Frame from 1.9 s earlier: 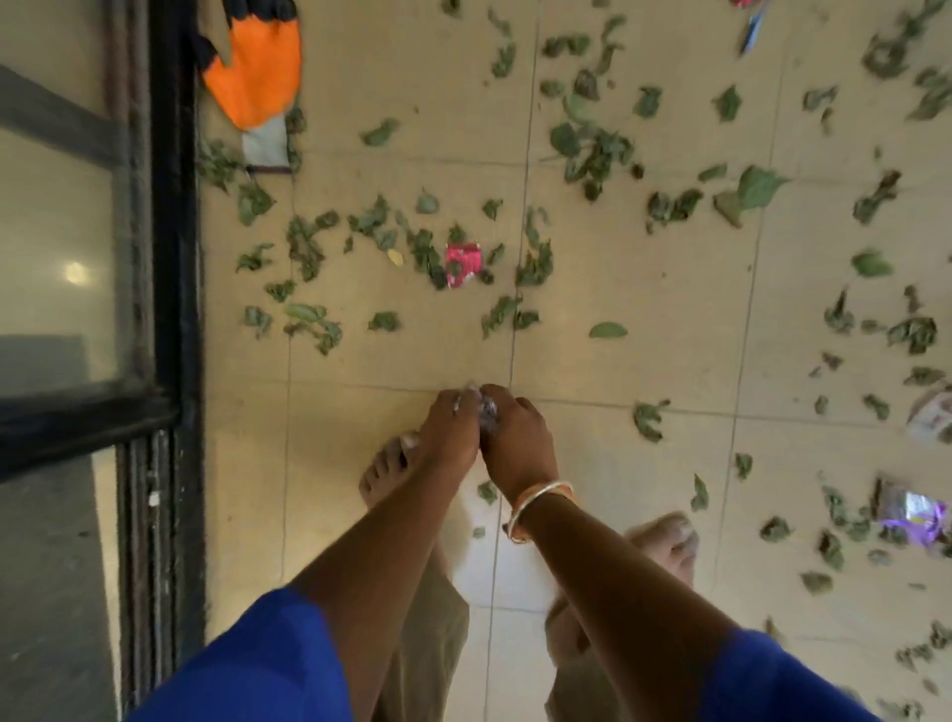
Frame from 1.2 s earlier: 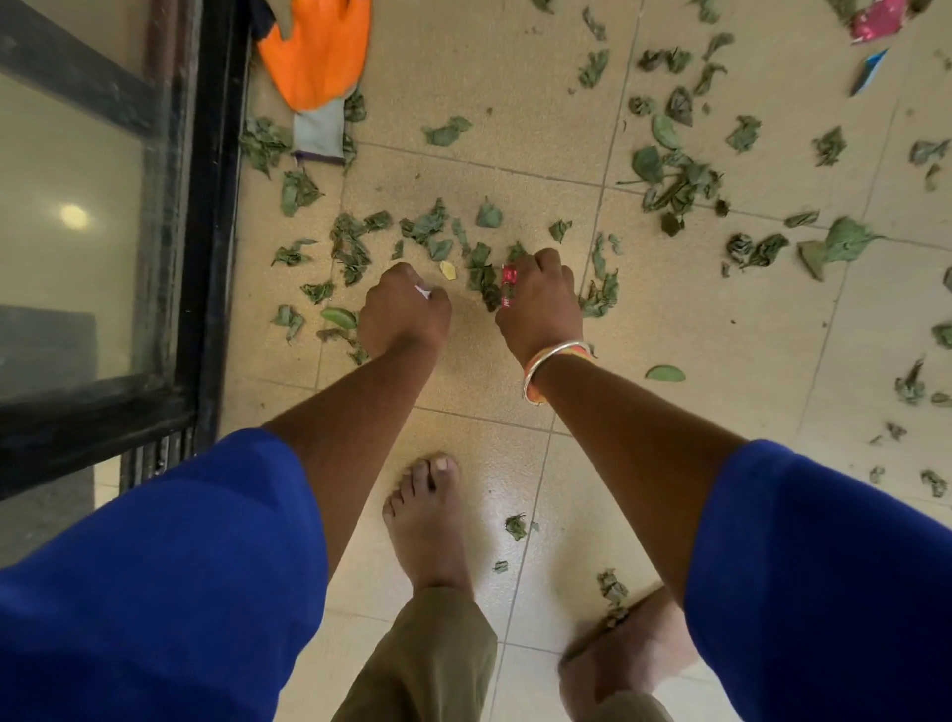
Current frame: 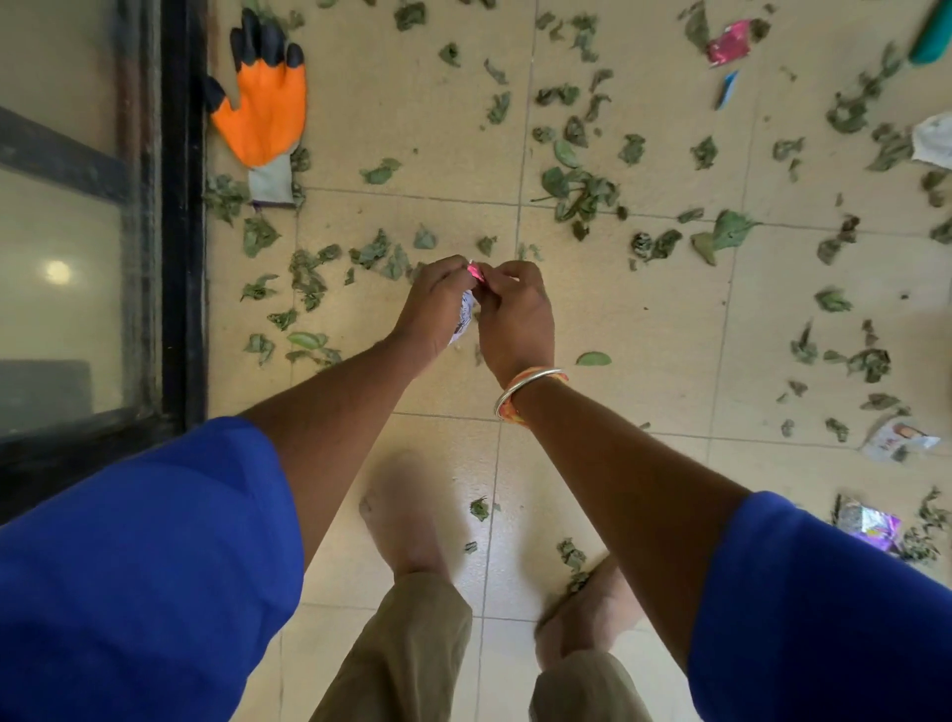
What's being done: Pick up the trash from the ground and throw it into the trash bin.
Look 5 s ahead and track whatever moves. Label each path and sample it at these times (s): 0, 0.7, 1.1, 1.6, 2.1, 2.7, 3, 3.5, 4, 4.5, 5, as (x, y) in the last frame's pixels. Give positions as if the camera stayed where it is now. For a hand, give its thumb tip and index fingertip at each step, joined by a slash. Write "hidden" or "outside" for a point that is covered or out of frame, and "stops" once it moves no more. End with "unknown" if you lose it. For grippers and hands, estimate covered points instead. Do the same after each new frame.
crumpled white wrapper: hidden (697, 378) (811, 446) (839, 466) (842, 424) (844, 377) (860, 382) (889, 390) (802, 121) (669, 18) (659, 63)
pink wrapper: (474, 274) (720, 371) hidden hidden hidden hidden hidden hidden hidden hidden hidden
purple and silver wrapper: (867, 523) (867, 523) (867, 523) (867, 523) (822, 478) (768, 424) (740, 397) hidden hidden hidden hidden
torn white printed wrapper: (898, 439) (898, 439) (898, 439) (898, 439) (898, 439) (898, 439) (902, 427) (939, 376) hidden hidden hidden
right hand: (486, 290)/(473, 271) (729, 396)/(710, 395) (793, 499)/(800, 467) (847, 535)/(845, 512) (881, 505)/(888, 495) (902, 443)/(896, 436) (866, 456)/(887, 438) outside (865, 164)/(825, 165) (741, 84)/(742, 88) (747, 50)/(740, 20)

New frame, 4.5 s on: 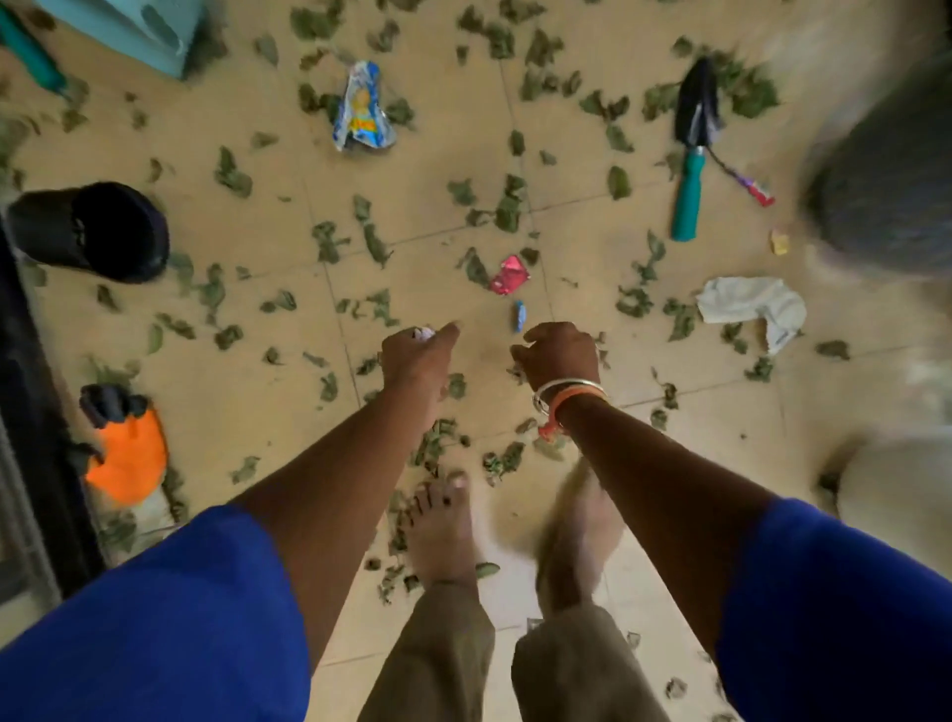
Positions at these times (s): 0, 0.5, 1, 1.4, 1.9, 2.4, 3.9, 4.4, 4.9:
crumpled white wrapper: (424, 333) (440, 343) (461, 336) (491, 371) (521, 369) (540, 385) (556, 363) (567, 301) (538, 307)
small blue wrapper: (519, 316) (522, 311) (524, 307) (499, 363) (534, 385) (567, 407) hidden hidden hidden
white tissue: (754, 305) (754, 305) (754, 305) (754, 305) (754, 305) (720, 279) (568, 338) (576, 271) (545, 276)
small yellow scrap: (778, 243) (778, 243) (778, 243) (778, 243) (778, 243) (778, 243) hidden hidden (577, 274)
thin pink and brown wrapper strip: (745, 182) (745, 182) (745, 182) (745, 182) (745, 182) (745, 182) (728, 165) (737, 178) (619, 222)
left hand: (456, 324)/(430, 347) (467, 329)/(459, 350) (488, 319)/(481, 341) (492, 319)/(505, 338) (545, 365)/(536, 378) (566, 375)/(564, 391) (570, 326)/(573, 322) (578, 262)/(575, 261) (541, 259)/(539, 273)
right hand: (515, 344)/(523, 332) (522, 290)/(510, 262) (531, 285)/(520, 283) (504, 361)/(499, 351) (647, 349)/(649, 334) (703, 306)/(701, 286) (751, 187)/(742, 179) (739, 188)/(749, 194) (582, 264)/(581, 257)

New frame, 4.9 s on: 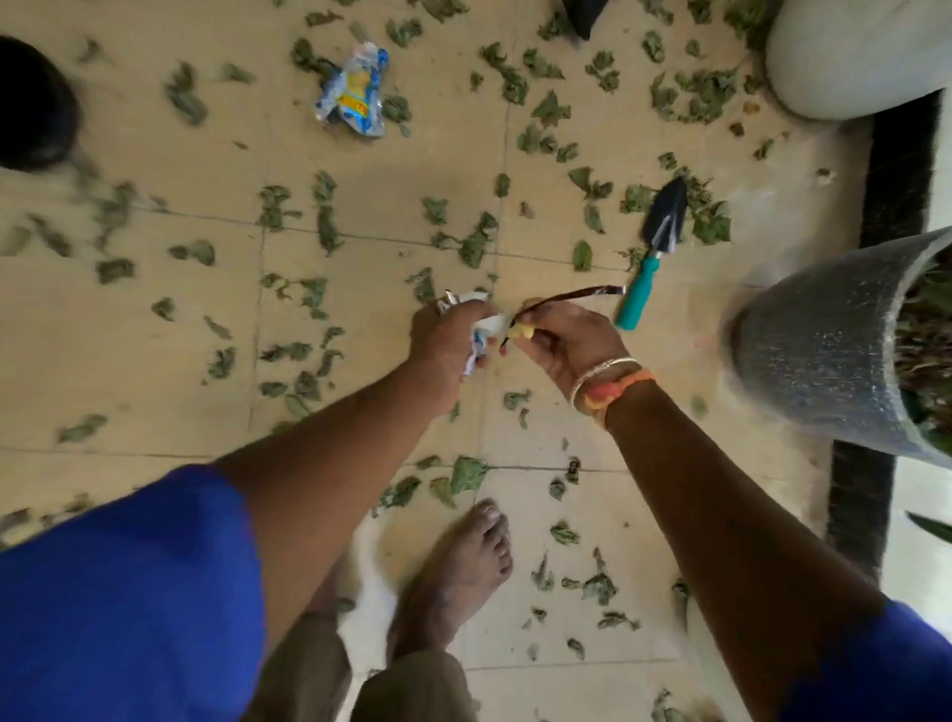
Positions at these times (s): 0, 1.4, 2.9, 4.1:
crumpled white wrapper: (474, 350) (14, 152) outside outside
blue and yellow snack packet: (355, 92) (355, 92) outside (158, 57)
left hand: (491, 303)/(486, 316) (108, 109)/(133, 161) outside outside
right hand: (528, 322)/(529, 315) (84, 143)/(90, 152) outside outside

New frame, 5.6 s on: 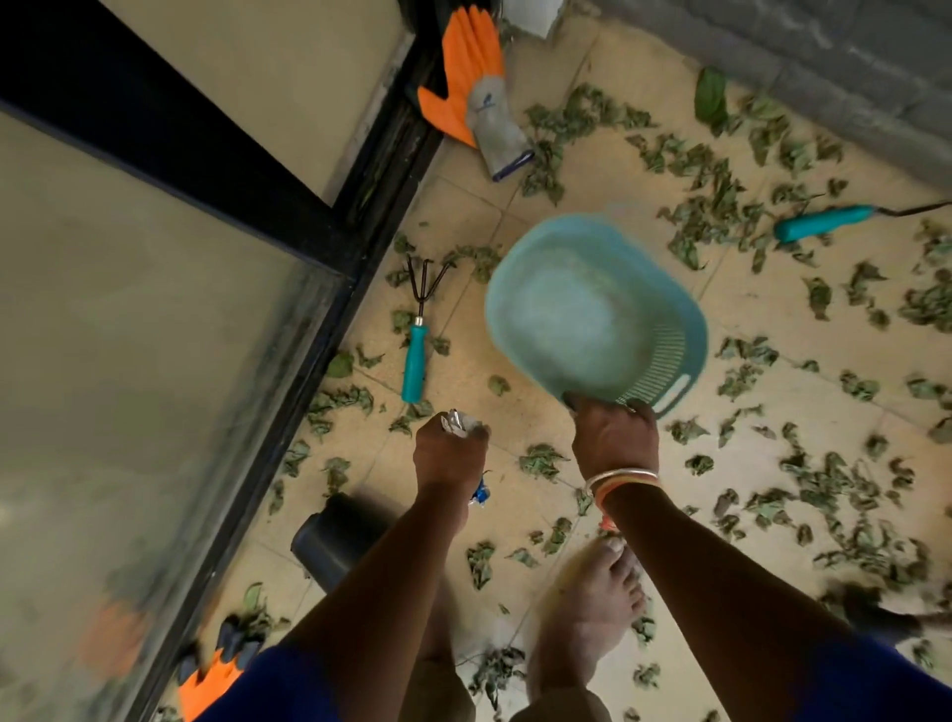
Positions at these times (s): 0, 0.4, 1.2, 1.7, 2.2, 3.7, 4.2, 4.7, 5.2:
crumpled white wrapper: (454, 424) (432, 411) (551, 392) (663, 540) outside outside outside outside outside
blue and yellow snack packet: (479, 493) (457, 476) (563, 474) hidden hidden hidden hidden hidden outside
teal plastic basket: (595, 316) (564, 310) (540, 237) (540, 237) (540, 237) hidden hidden hidden hidden
left hand: (483, 428)/(477, 436) (460, 407)/(454, 414) (605, 403)/(604, 419) (755, 487)/(747, 508) outside outside outside outside outside
right hand: (589, 425)/(571, 418) (641, 371)/(630, 355) (631, 370)/(636, 337) (814, 534)/(793, 504) outside outside outside outside outside

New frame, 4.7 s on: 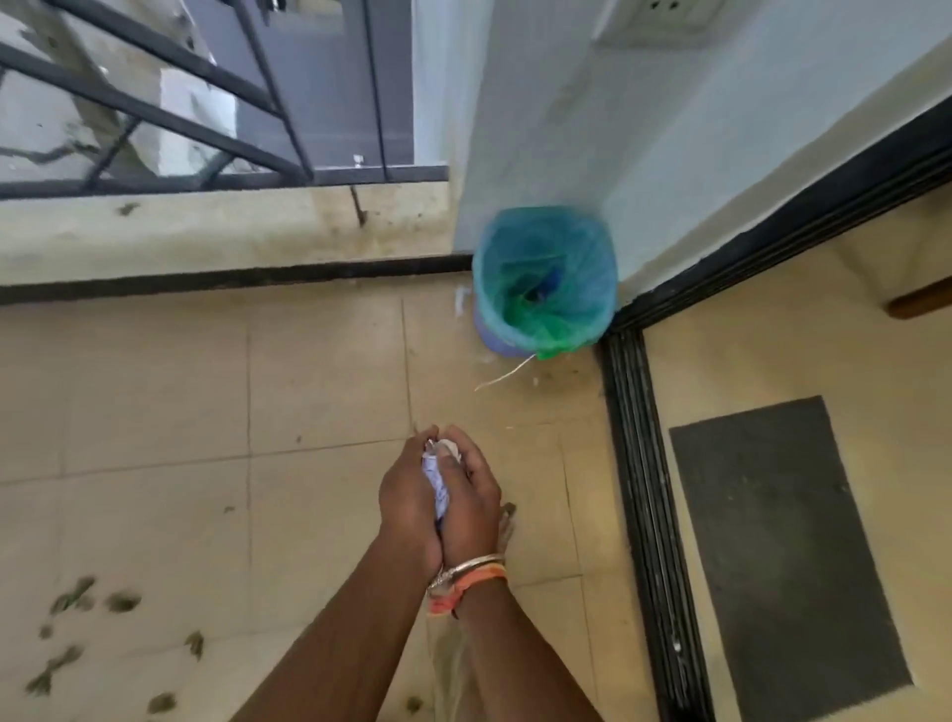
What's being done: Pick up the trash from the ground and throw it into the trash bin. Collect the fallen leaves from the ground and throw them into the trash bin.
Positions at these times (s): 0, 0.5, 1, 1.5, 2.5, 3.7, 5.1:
crumpled white wrapper: (436, 476) (526, 290) (518, 294) hidden hidden hidden hidden
white tissue: (449, 450) (553, 277) hidden hidden hidden hidden hidden
blue and yellow snack packet: hidden (540, 309) (536, 281) hidden hidden hidden hidden
left hand: (437, 425)/(458, 433) (525, 236)/(550, 270) (507, 345)/(556, 399) (458, 259)/(473, 284) outside outside outside
right hand: (440, 444)/(446, 421) (566, 266)/(558, 269) (581, 267)/(559, 280) (504, 278)/(504, 270) outside outside outside

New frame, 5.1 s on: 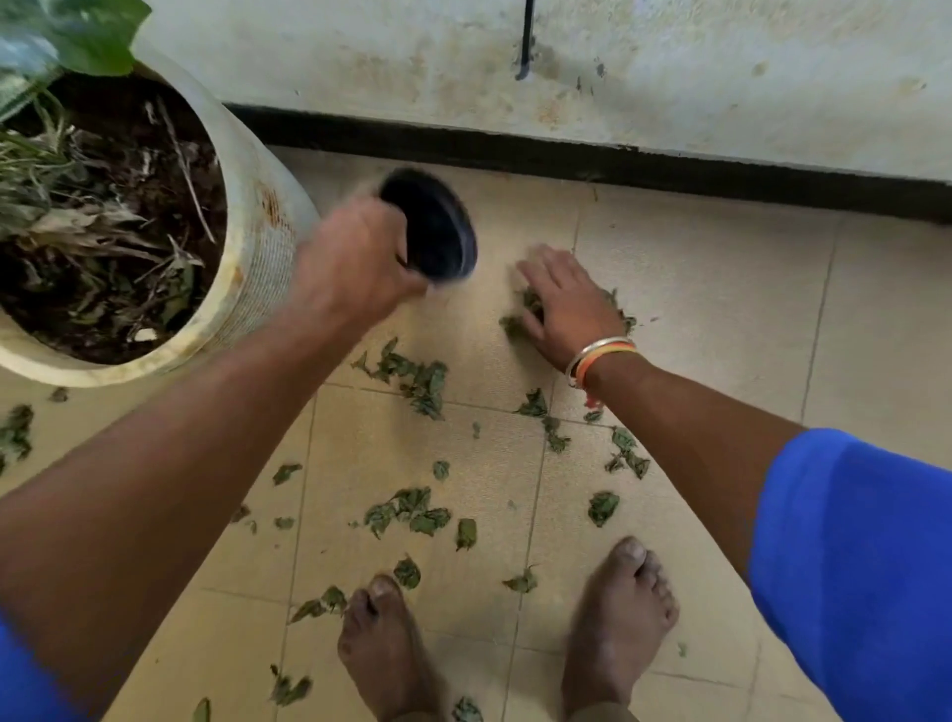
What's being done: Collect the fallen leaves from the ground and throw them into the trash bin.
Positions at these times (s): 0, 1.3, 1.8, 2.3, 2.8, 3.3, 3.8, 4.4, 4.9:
small black plastic pot: (421, 226) (405, 189) stops
handful of green leaves: (565, 316) (456, 413) (497, 416) (472, 413) (755, 552) outside outside outside outside
left hand: (429, 281)/(407, 253) (424, 368)/(430, 367) (482, 383)/(476, 370) (464, 402)/(474, 387) (640, 430)/(693, 418) outside outside outside outside
right hand: (521, 306)/(522, 260) (495, 381)/(500, 365) (532, 392)/(544, 385) (478, 398)/(480, 384) (674, 432)/(685, 383) outside outside outside outside

